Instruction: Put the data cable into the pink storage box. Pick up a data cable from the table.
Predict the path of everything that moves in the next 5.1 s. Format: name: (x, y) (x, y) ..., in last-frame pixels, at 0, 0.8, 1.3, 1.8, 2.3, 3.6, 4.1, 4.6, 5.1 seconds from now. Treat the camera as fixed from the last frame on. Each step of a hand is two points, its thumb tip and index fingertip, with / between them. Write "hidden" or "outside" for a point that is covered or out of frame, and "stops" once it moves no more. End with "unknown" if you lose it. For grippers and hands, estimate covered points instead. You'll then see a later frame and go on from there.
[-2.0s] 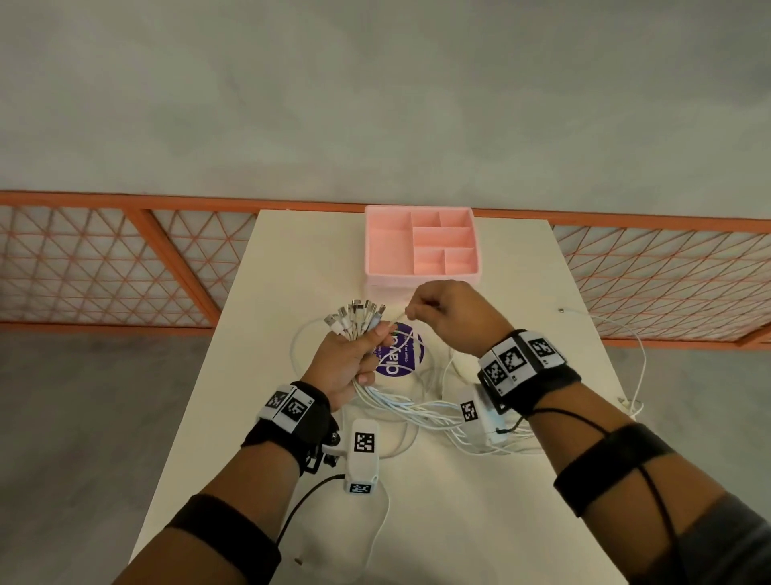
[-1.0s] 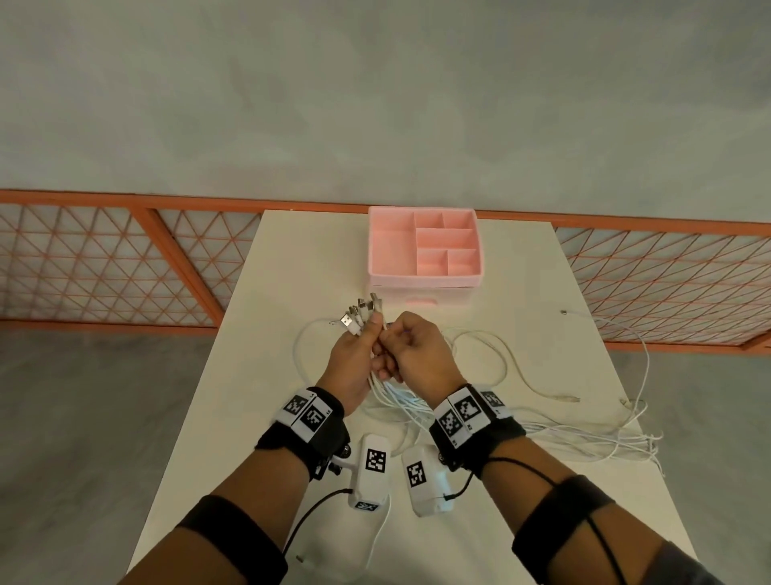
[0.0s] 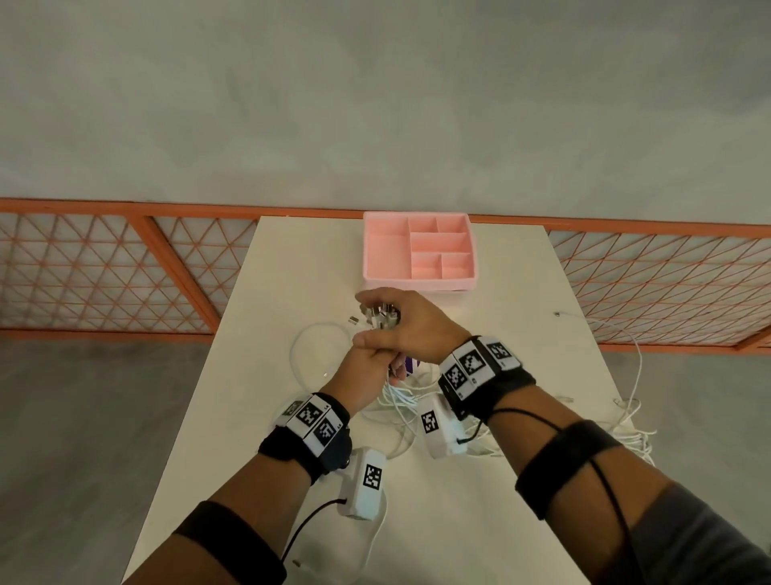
bundle of white data cables: (398, 396) (398, 394) (380, 374) (415, 365) (465, 368) (393, 430) (401, 425) (418, 418) (421, 410)
white data cable: hidden hidden hidden hidden hidden (378, 391) (403, 339) (445, 314) (473, 305)
left hand: (393, 348)/(396, 363) (392, 343)/(398, 353) (343, 299)/(357, 316) (312, 286)/(328, 309) (318, 308)/(331, 331) (347, 353)/(335, 366) (366, 346)/(371, 358) (354, 342)/(356, 351) (347, 330)/(349, 336)
right hand: (356, 338)/(358, 295) (364, 299)/(379, 291) (379, 382)/(403, 392) (467, 383)/(481, 392) (604, 356)/(608, 363) (384, 396)/(381, 402) (382, 319)/(383, 325) (465, 312)/(466, 317) (497, 305)/(502, 327)

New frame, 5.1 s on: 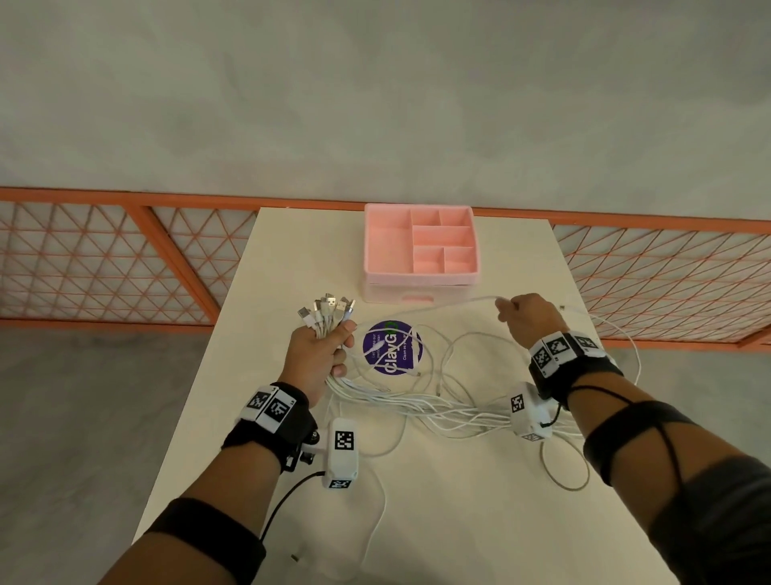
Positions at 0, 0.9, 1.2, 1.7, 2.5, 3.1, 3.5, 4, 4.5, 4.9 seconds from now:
bundle of white data cables: (422, 406) (428, 410) (415, 393) (407, 395) (431, 408) (411, 405) (394, 390) (361, 377) (411, 380) (419, 379)
white data cable: (476, 300) (445, 264) (421, 316) (385, 342) (451, 275) (402, 276) (371, 332) (372, 385) (453, 399) (480, 383)
left hand: (347, 325)/(349, 331) (355, 328)/(352, 331) (364, 307)/(369, 308) (369, 316)/(373, 324) (353, 331)/(358, 339) (359, 329)/(369, 335) (349, 318)/(358, 326) (317, 320)/(328, 321) (311, 308)/(324, 312) (308, 301)/(320, 310)
right hand: (500, 301)/(505, 323) (478, 245)/(458, 244) (424, 307)/(407, 308) (388, 331)/(380, 329) (468, 274)/(464, 271) (431, 289)/(428, 274) (380, 320)/(384, 325) (393, 397)/(382, 392) (476, 407)/(467, 408) (488, 376)/(491, 380)

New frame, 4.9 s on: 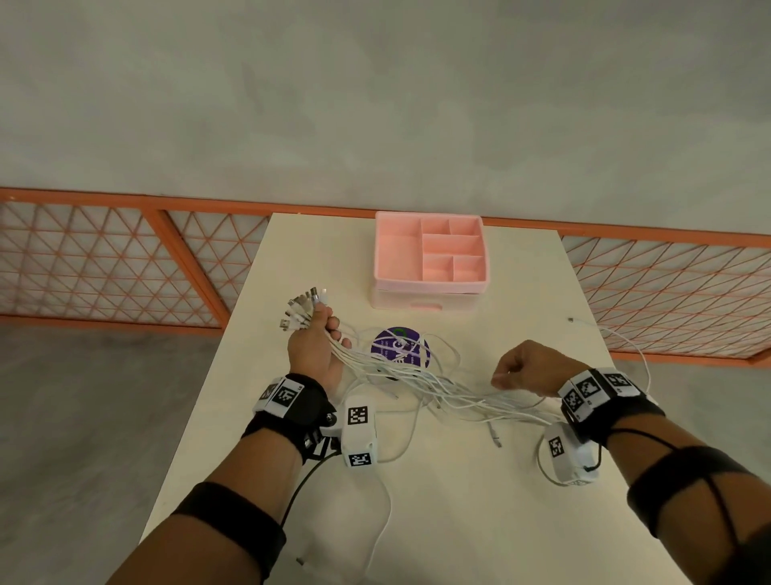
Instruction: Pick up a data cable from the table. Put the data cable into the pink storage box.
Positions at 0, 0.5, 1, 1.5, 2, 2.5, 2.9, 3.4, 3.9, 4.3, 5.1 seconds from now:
bundle of white data cables: (428, 386) (445, 396) (457, 405) (457, 401) (398, 334) (437, 352) (494, 363) (442, 438) (405, 438) (393, 427) (388, 417)
white data cable: (488, 392) (532, 328) (616, 334) hidden hidden hidden hidden hidden hidden hidden hidden
white data cable: hidden hidden hidden hidden hidden hidden hidden (437, 376) (419, 354) (412, 363) (362, 317)
left hand: (320, 306)/(331, 315) (321, 302)/(329, 317) (313, 313)/(318, 325) (322, 296)/(329, 311) (328, 240)/(342, 264) (273, 225)/(291, 244) (339, 302)/(345, 321) (331, 355)/(320, 366) (340, 354)/(323, 372) (326, 348)/(321, 369) (354, 331)/(355, 357)
right hand: (496, 385)/(500, 389) (556, 326)/(561, 334) (702, 331)/(691, 323) (620, 383)/(626, 374) (413, 362)/(425, 369) (546, 425)/(559, 427) (681, 358)/(680, 366) (574, 461)/(589, 431) (429, 366)/(431, 373) (420, 373)/(421, 378) (373, 320)/(364, 322)

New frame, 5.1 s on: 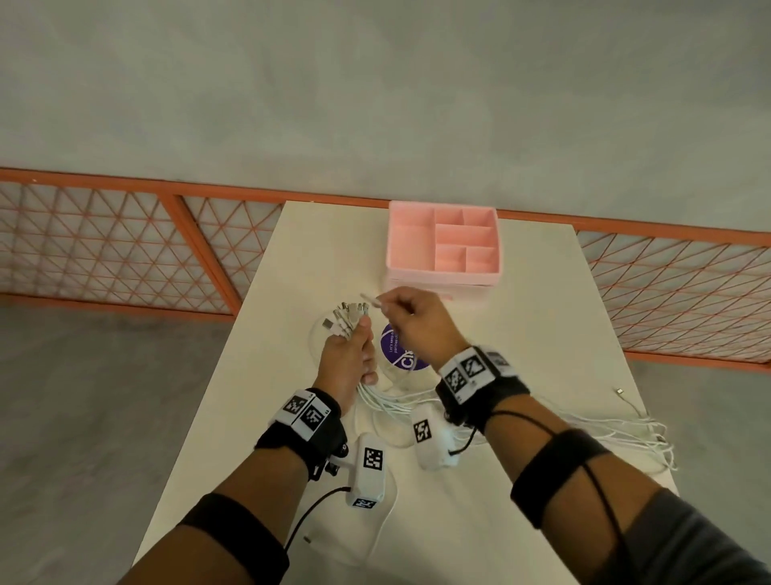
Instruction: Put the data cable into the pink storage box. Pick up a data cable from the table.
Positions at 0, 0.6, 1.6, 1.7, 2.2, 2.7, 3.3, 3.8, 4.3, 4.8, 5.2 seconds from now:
bundle of white data cables: (398, 403) (400, 401) (420, 397) (420, 393) (408, 399) (447, 416) (461, 408) (455, 411) (458, 406) (446, 392) (394, 345)
white data cable: (376, 302) hidden (420, 305) (404, 318) (405, 348) (457, 298) (487, 312) (497, 280) (534, 265) (528, 376) hidden
left hand: (367, 317)/(367, 342) (363, 315)/(382, 334) (383, 310)/(378, 328) (388, 310)/(388, 323) (399, 338)/(400, 335) (375, 364)/(379, 366) (375, 344)/(379, 344) (370, 345)/(371, 343) (377, 333)/(378, 333) (361, 290)/(364, 317) (328, 240)/(336, 272)
right hand: (386, 307)/(377, 308) (373, 342)/(376, 341) (428, 315)/(426, 308) (409, 330)/(413, 316) (414, 304)/(398, 334) (484, 251)/(475, 251) (489, 267)/(482, 295) (536, 237)/(516, 241) (616, 221)/(605, 224) (557, 310)/(588, 310) (409, 370)/(417, 379)

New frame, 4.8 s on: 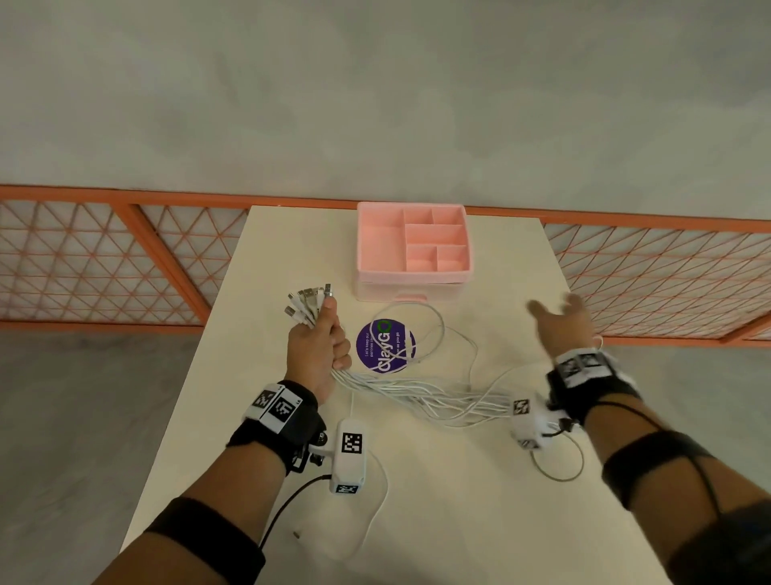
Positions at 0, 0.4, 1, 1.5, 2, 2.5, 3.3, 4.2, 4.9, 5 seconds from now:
bundle of white data cables: (422, 396) (367, 352) (438, 375) (446, 435) (432, 432) (434, 418) (440, 408) (413, 395) (432, 412) (425, 411)
white data cable: (441, 326) (441, 326) (441, 326) (441, 326) (441, 326) (457, 313) (413, 267) (410, 334) (440, 373) (557, 327)
left hand: (330, 297)/(334, 325) (292, 249)/(302, 281) (279, 285)/(286, 314) (363, 348)/(351, 376) (355, 348)/(344, 374) (350, 327)/(346, 348) (375, 335)/(379, 345) (377, 323)/(379, 335) (372, 345)/(371, 349) (378, 346)/(376, 348)
right hand: (527, 305)/(556, 303) (384, 375)/(393, 384) (585, 390)/(597, 398) (554, 450)/(569, 423) (480, 386)/(476, 380) (479, 270)/(477, 270) (469, 219)/(479, 215) (398, 319)/(398, 328) (496, 297)/(493, 282) (433, 317)/(426, 309)

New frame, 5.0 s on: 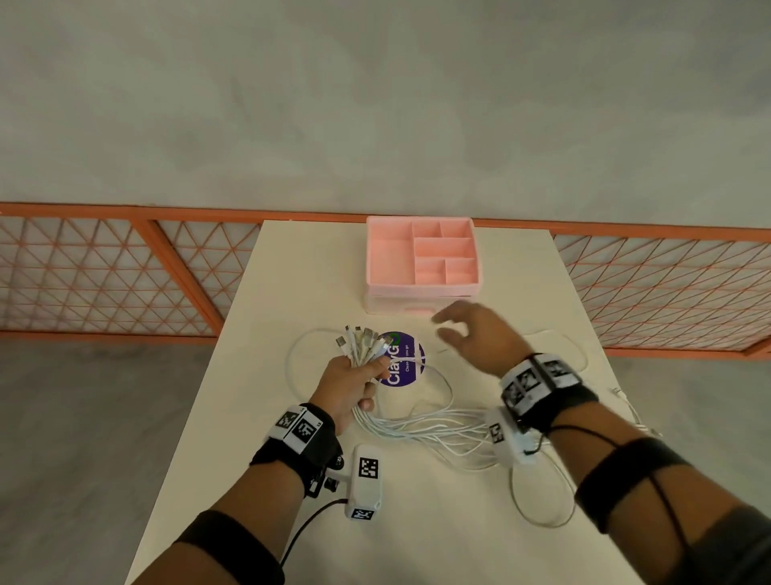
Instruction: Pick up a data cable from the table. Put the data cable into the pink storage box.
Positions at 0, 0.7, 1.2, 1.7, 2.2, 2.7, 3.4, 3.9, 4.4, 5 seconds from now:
bundle of white data cables: (434, 426) (411, 426) (397, 420) (412, 419) (390, 414) (372, 392) (456, 371) (469, 411) (445, 447) (408, 459)
white data cable: (566, 341) (444, 386) (507, 401) (539, 379) (541, 381) (536, 385) hidden hidden hidden hidden
white data cable: hidden hidden hidden hidden hidden (448, 391) (448, 391) (448, 391) (448, 391) (431, 381)
left hand: (386, 360)/(385, 362) (362, 342)/(372, 362) (364, 335)/(377, 352) (370, 348)/(379, 358) (388, 361)/(394, 370) (346, 333)/(350, 353) (294, 287)/(305, 313) (348, 308)/(348, 332) (347, 367)/(340, 391) (343, 375)/(340, 401)
right hand: (441, 331)/(434, 322) (415, 301)/(413, 310) (376, 367)/(367, 375) (386, 359)/(392, 376) (371, 330)/(371, 324) (356, 408)/(377, 411) (575, 400)/(590, 405) (618, 437)/(622, 443) (477, 401)/(484, 383) (407, 398)/(401, 392)

